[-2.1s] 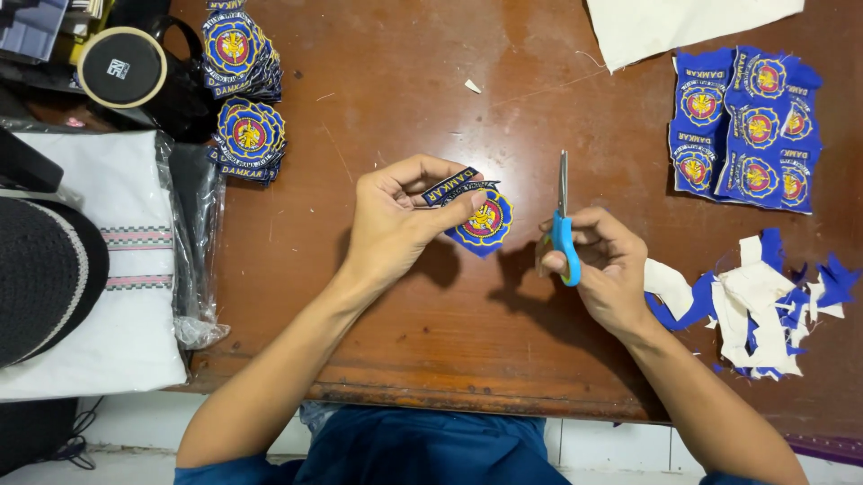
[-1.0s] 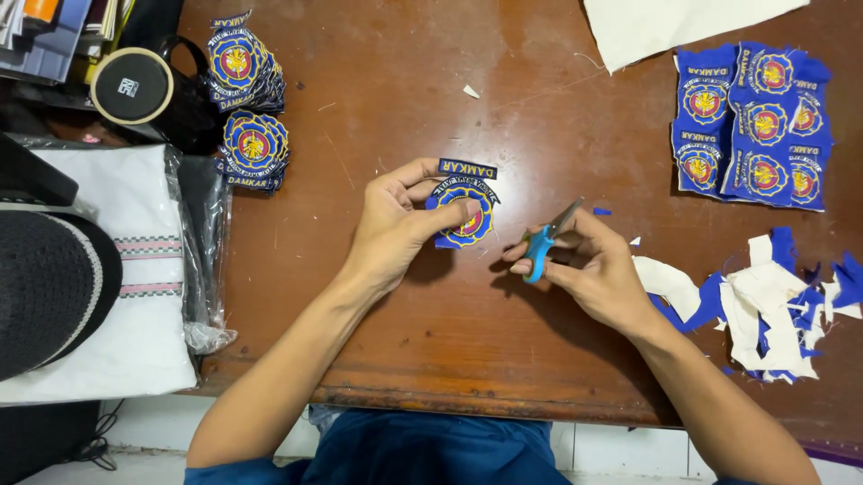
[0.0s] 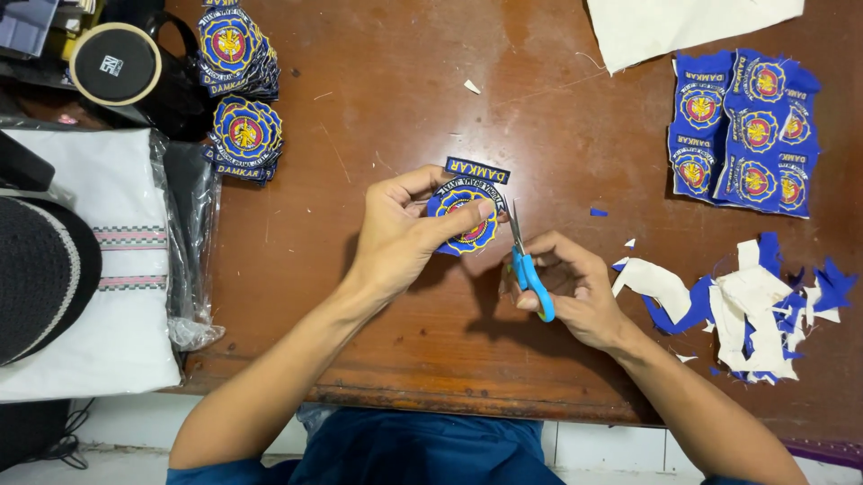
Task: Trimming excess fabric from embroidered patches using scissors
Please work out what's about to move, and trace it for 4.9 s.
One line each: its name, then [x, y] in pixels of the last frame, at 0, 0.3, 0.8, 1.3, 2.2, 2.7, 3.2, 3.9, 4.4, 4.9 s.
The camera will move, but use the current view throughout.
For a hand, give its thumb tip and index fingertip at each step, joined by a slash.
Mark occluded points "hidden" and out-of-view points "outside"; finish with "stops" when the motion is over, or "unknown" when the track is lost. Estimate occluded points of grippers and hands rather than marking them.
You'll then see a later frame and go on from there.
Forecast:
blue embroidered DAMKAR patch: [468, 209] [475, 215] [474, 217] [474, 215] [472, 213] [478, 219] [481, 223] [482, 224] [482, 223] [470, 218]

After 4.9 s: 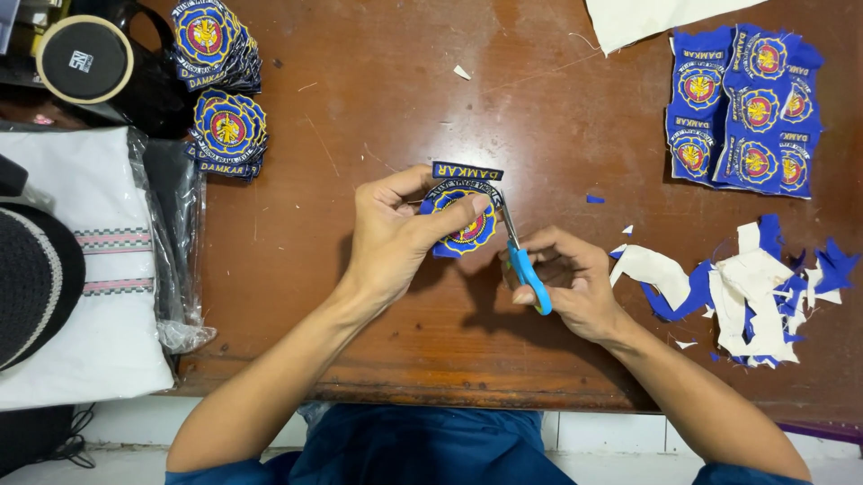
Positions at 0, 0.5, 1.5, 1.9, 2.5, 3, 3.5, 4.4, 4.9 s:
left hand: [490, 201]/[474, 184] [488, 203]/[474, 183] [488, 201]/[474, 185] [486, 206]/[472, 200] [479, 209]/[468, 202] [480, 207]/[473, 199] [487, 201]/[476, 191] [481, 203]/[476, 197] [478, 204]/[471, 204]

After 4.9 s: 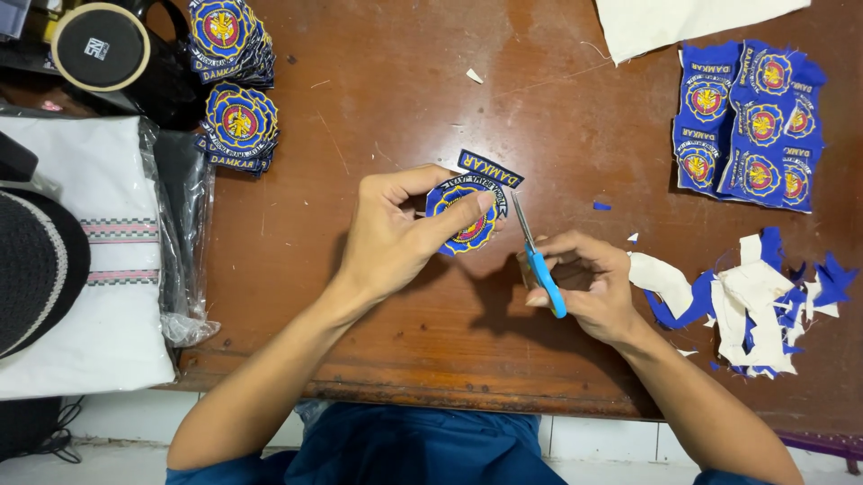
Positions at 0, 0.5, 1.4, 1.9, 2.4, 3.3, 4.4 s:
blue embroidered DAMKAR patch: [469, 205] [470, 210] [452, 218] [452, 218] [452, 218] [458, 213] [472, 206]
left hand: [493, 204]/[486, 203] [491, 206]/[490, 197] [480, 209]/[475, 206] [473, 208]/[474, 202] [468, 200]/[474, 197] [479, 190]/[483, 184] [497, 192]/[490, 185]

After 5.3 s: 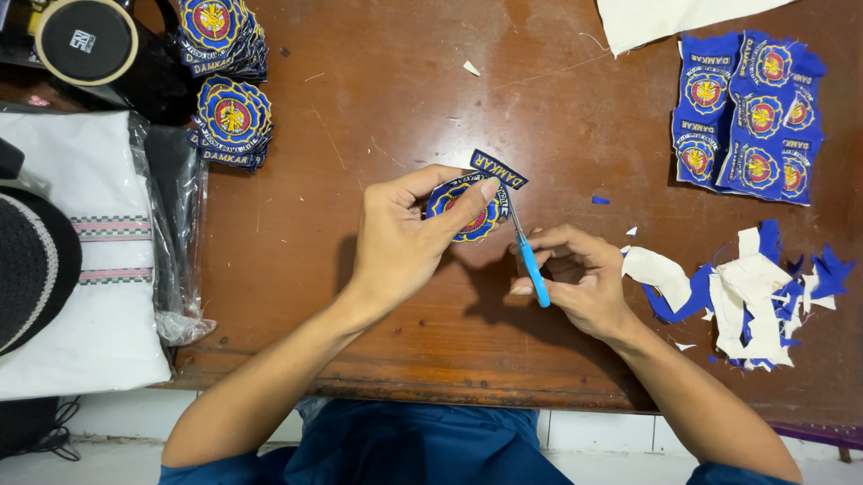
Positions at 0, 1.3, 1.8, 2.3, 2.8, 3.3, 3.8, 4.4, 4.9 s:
blue embroidered DAMKAR patch: [471, 201] [459, 214] [455, 216] [454, 214] [455, 214] [463, 208] [472, 203] [474, 201] [464, 197]
left hand: [497, 187]/[493, 182] [495, 202]/[485, 202] [493, 211]/[484, 211] [497, 209]/[487, 206] [499, 210]/[492, 207] [506, 202]/[498, 193] [495, 194]/[488, 185] [495, 191]/[488, 184] [497, 187]/[491, 182]
right hand: [511, 286]/[523, 250] [519, 308]/[524, 266] [516, 309]/[523, 266] [519, 311]/[525, 269] [513, 306]/[521, 265] [519, 304]/[526, 262] [516, 295]/[527, 256] stops

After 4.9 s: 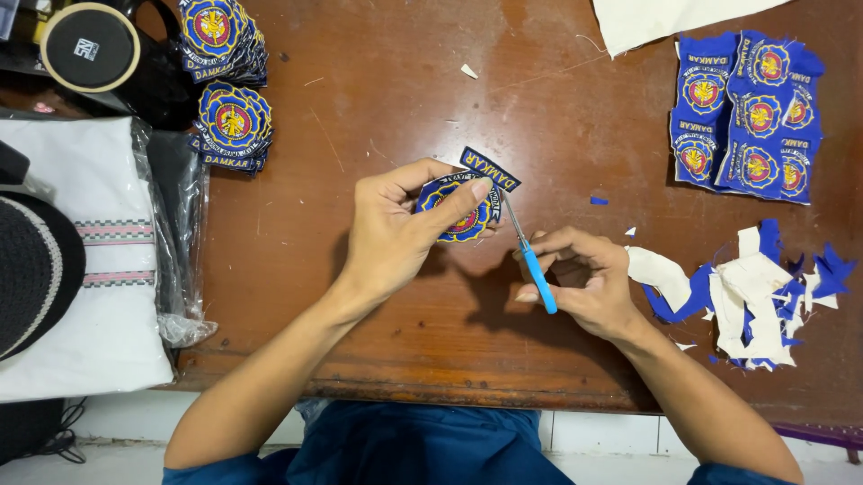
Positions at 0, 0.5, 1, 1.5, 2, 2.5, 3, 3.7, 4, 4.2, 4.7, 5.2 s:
blue embroidered DAMKAR patch: [461, 199] [456, 207] [459, 191] [486, 202] [476, 196] [489, 188] [481, 186] [494, 209] [510, 215] [518, 198] [497, 246] [503, 249]
blue-handled scissors: [529, 252] [527, 255] [563, 227] [583, 203] [595, 198] [568, 192] [570, 197] [582, 209] [581, 212] [594, 212] [610, 186] [593, 215]
left hand: [493, 189]/[487, 184] [484, 196]/[477, 193] [480, 179]/[480, 168] [488, 193]/[499, 186] [491, 200]/[486, 167] [493, 202]/[481, 173] [479, 202]/[474, 176] [490, 223]/[493, 202] [506, 222]/[508, 198] [535, 246]/[532, 191] [503, 233]/[517, 224] [500, 232]/[528, 242]
right hand: [516, 293]/[525, 255] [515, 299]/[523, 260] [542, 263]/[553, 227] [549, 234]/[577, 199] [553, 219]/[581, 188] [542, 224]/[554, 197] [539, 230]/[553, 195] [539, 243]/[558, 209] [537, 241]/[559, 210] [540, 235]/[570, 208] [578, 218]/[585, 195] [548, 249]/[572, 217]

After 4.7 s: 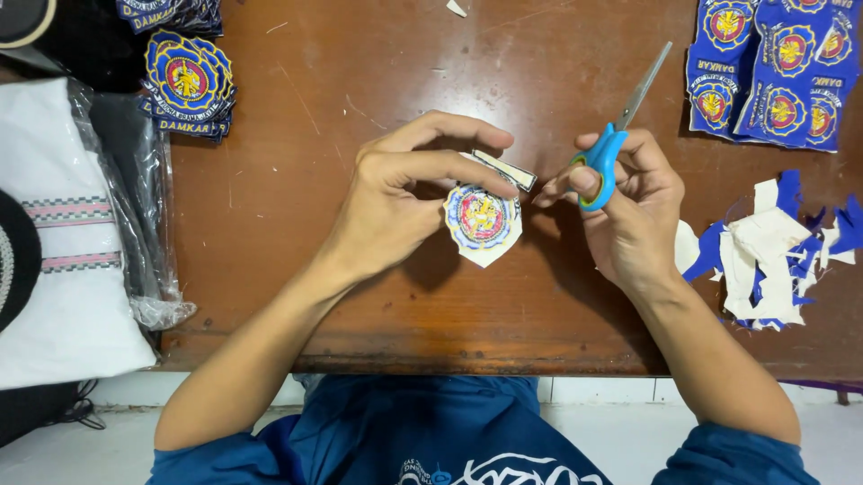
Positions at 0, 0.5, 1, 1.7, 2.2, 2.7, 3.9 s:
blue embroidered DAMKAR patch: [485, 213] [494, 214] [493, 211] [439, 191] stops
blue-handled scissors: [615, 137] [595, 171] [588, 175] [536, 238] stops
left hand: [493, 197]/[507, 187] [489, 195]/[520, 206] [519, 197]/[521, 188] [475, 173]/[469, 173] [471, 174]/[473, 170] stops
right hand: [578, 176]/[587, 149] [544, 213]/[571, 175] [535, 210]/[571, 182] [549, 295]/[542, 255] [560, 288]/[544, 243] [562, 286]/[544, 241] [550, 285]/[541, 245]

